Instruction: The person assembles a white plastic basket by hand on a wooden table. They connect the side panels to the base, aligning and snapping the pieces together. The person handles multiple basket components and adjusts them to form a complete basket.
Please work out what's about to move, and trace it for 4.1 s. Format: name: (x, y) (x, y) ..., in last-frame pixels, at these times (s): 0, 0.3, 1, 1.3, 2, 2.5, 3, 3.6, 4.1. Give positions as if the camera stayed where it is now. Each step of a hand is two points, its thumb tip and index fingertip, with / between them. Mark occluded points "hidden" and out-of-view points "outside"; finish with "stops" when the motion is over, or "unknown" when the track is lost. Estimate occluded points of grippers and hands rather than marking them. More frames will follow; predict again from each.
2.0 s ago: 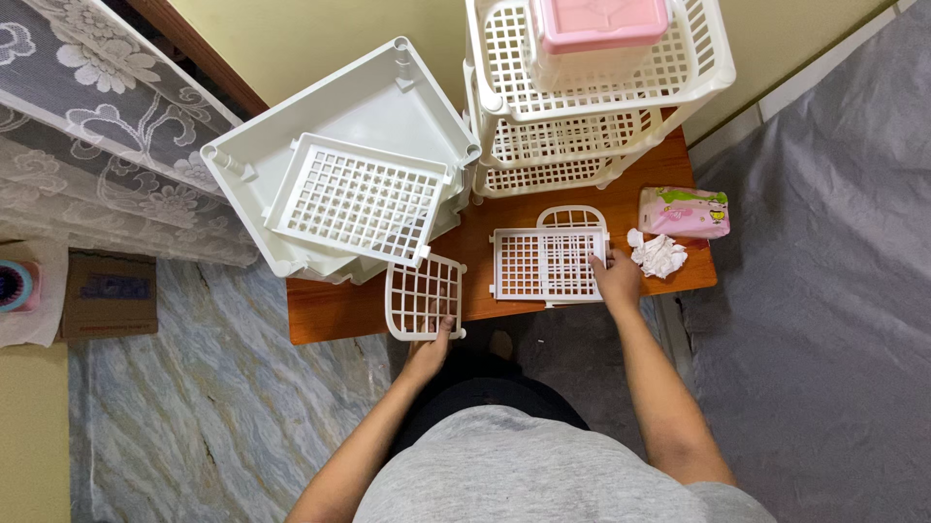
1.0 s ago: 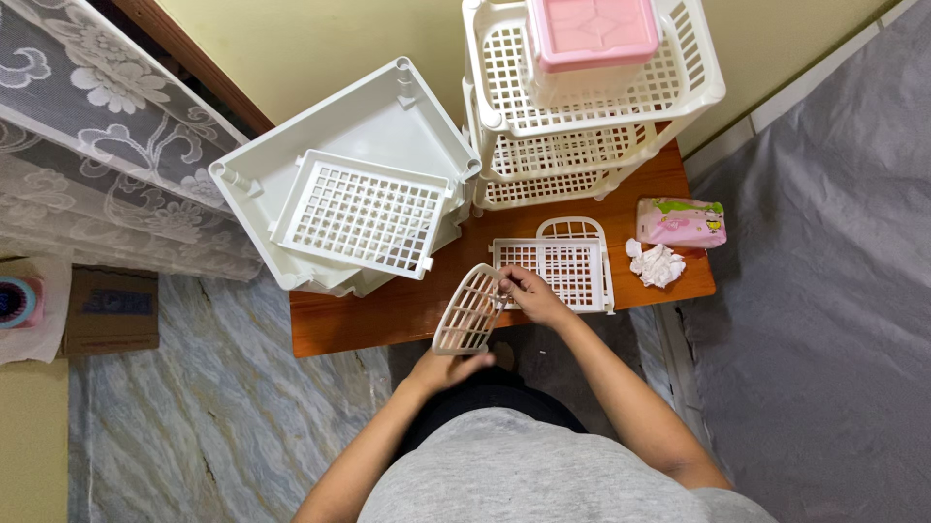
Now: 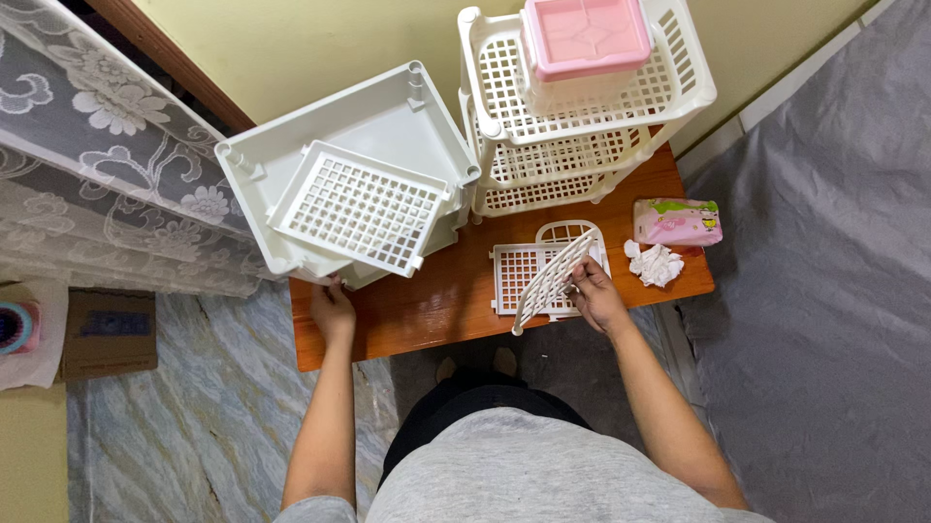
white curved lattice side panel: (554, 278) (558, 280) (497, 287) (468, 295) (423, 294) stops
white rectangular lattice base tray: (361, 208) (351, 188) (359, 181) stops
left hand: (335, 277)/(333, 273) (325, 262)/(325, 255) (423, 295)/(435, 281) (471, 317)/(470, 295) (425, 311)/(425, 299) (427, 308)/(427, 297) (422, 308)/(420, 293) stops
right hand: (580, 267)/(571, 266) (583, 269)/(575, 269) (534, 269)/(531, 279) (503, 280)/(497, 285) (597, 280)/(621, 273) (597, 282)/(612, 279) (596, 283)/(609, 281) (598, 277)/(607, 278) (601, 269)/(604, 274)

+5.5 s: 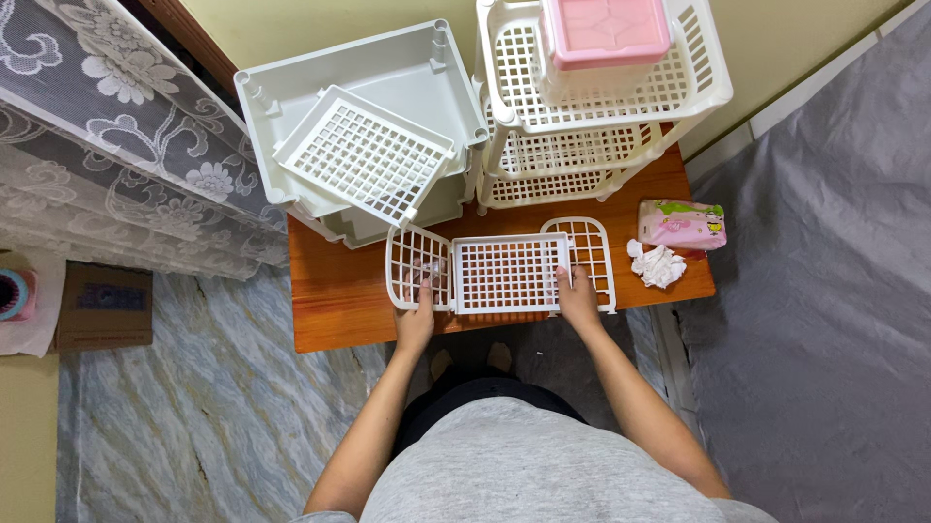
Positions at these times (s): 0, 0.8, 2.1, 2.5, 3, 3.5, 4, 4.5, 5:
white curved lattice side panel: (419, 269) (423, 268) (424, 266) (421, 271) (427, 290) (425, 292) (432, 294) stops
white rectangular lattice base tray: (511, 273) (506, 271) (511, 271) (517, 267) (541, 276) (548, 279) (543, 279) (544, 273) (542, 270)
left hand: (426, 284)/(419, 265) (431, 285)/(432, 276) (433, 286)/(434, 277) (432, 292)/(421, 273) (455, 325)/(431, 287) (458, 333)/(434, 287) (465, 331)/(443, 288) (470, 327)/(444, 286) (470, 327)/(462, 297)
right hand: (560, 268)/(561, 276) (554, 267)/(557, 273) (561, 267)/(563, 274) (567, 265)/(566, 271) (593, 268)/(586, 273) (593, 273)/(590, 274) (590, 271)/(591, 275) stops

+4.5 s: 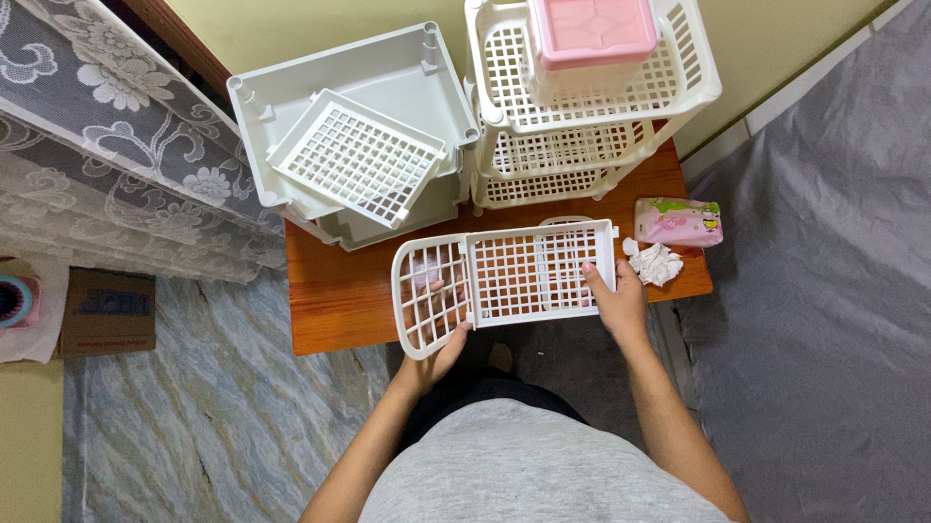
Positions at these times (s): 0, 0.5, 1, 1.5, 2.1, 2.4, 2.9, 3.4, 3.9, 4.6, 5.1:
white curved lattice side panel: (432, 293) (435, 292) (429, 283) (421, 269) (425, 274) (425, 277) (432, 280) stops
left hand: (466, 327)/(440, 286) (467, 327)/(458, 297) (465, 320)/(459, 290) (458, 308)/(430, 261) (464, 316)/(459, 290) (465, 315)/(460, 288) (463, 314)/(441, 274) (461, 311)/(445, 278) (461, 309)/(441, 277) (468, 311)/(437, 271) (477, 330)/(442, 278)

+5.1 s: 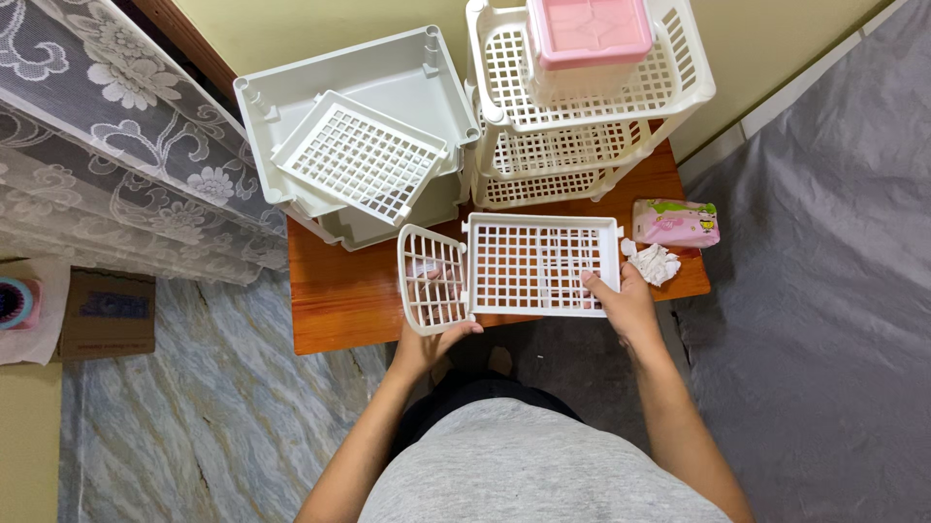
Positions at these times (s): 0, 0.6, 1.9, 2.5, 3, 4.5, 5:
white rectangular lattice base tray: (544, 264) (521, 276) (529, 268) (530, 270) (528, 269) (518, 272) (510, 265)
left hand: (477, 329)/(443, 277) (476, 321)/(447, 273) (478, 321)/(451, 273) (474, 318)/(445, 270) (478, 316)/(448, 270) (487, 343)/(482, 310) (446, 299)/(449, 283)
right hand: (585, 274)/(591, 265) (570, 278)/(573, 271) (581, 273)/(589, 265) (580, 274)/(586, 268) (577, 274)/(582, 266) (563, 278)/(565, 270) (554, 275)/(555, 267)

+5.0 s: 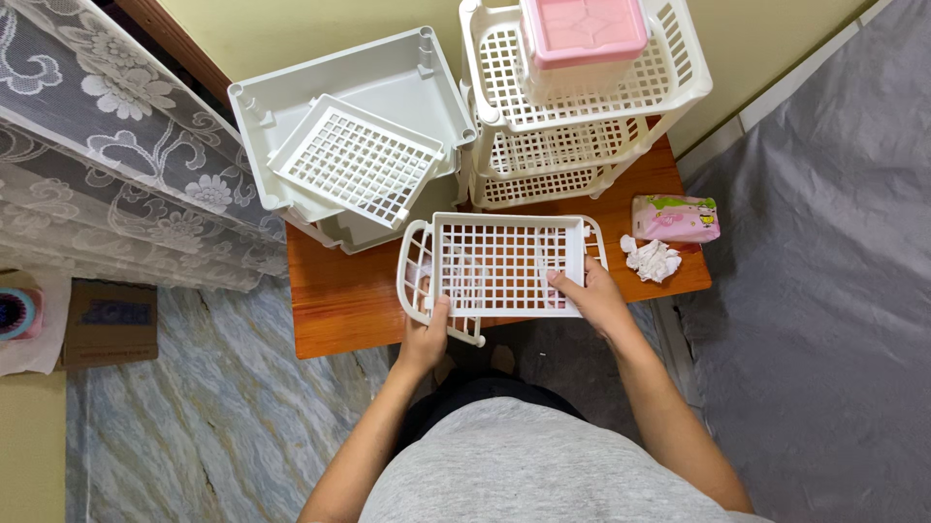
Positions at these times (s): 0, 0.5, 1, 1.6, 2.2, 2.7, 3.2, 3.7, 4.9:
white curved lattice side panel: (431, 280) (423, 280) (424, 287) (414, 289) (424, 293) (414, 298) (414, 298) (415, 296) (341, 338)
white rectangular lattice base tray: (508, 264) (503, 272) (503, 281) (492, 279) (519, 266) (555, 270) stops
left hand: (444, 299)/(447, 283) (431, 298)/(433, 278) (433, 306)/(439, 292) (426, 307)/(429, 297) (447, 314)/(432, 292) (431, 316)/(417, 295) (426, 316)/(417, 295) (428, 315)/(416, 293) (360, 354)/(344, 331)
right hand: (551, 274)/(552, 266) (550, 271)/(555, 253) (556, 259)/(559, 244) (548, 249)/(556, 252) (578, 240)/(586, 253) (610, 248)/(617, 257) (606, 248)/(615, 256) (605, 251)/(618, 254) (440, 197)/(437, 213)

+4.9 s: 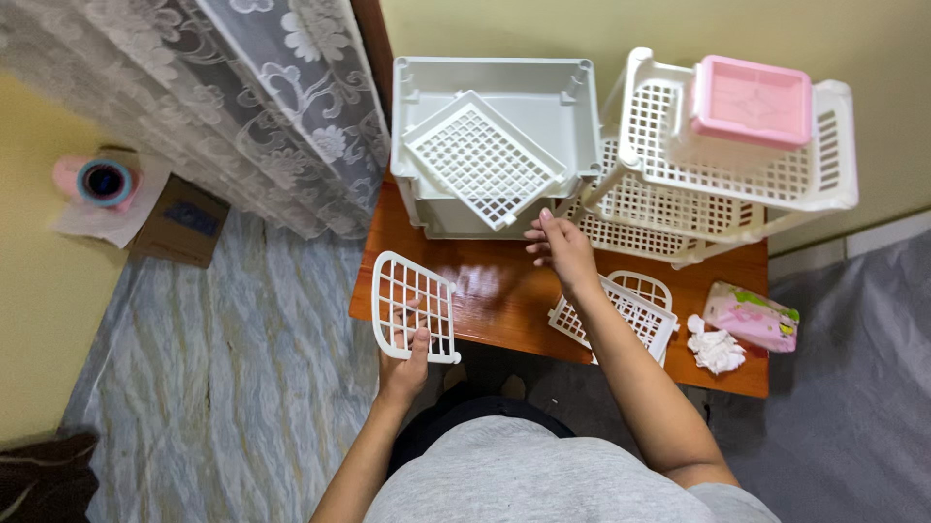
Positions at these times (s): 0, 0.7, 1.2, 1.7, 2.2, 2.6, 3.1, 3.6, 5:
white curved lattice side panel: (413, 308) (404, 313) (426, 305) (450, 295) (478, 284) (501, 282) (496, 283) (475, 291) (506, 292)
white rectangular lattice base tray: (483, 160) (479, 163) (499, 161) (520, 193) (573, 290) (578, 299) (576, 303) (560, 305) (604, 314)
left hand: (426, 329)/(415, 303) (416, 334)/(405, 308) (437, 328)/(428, 301) (451, 320)/(451, 294) (500, 320)/(487, 284) (506, 308)/(505, 278) (501, 309)/(507, 290) (481, 313)/(490, 294) (515, 326)/(517, 294)
right hand: (547, 213)/(535, 227) (516, 199)/(507, 217) (542, 214)/(529, 227) (578, 262)/(562, 261) (642, 336)/(625, 328) (639, 348)/(624, 343) (657, 317)/(664, 286) (614, 280)/(611, 277) (602, 260)/(605, 268)

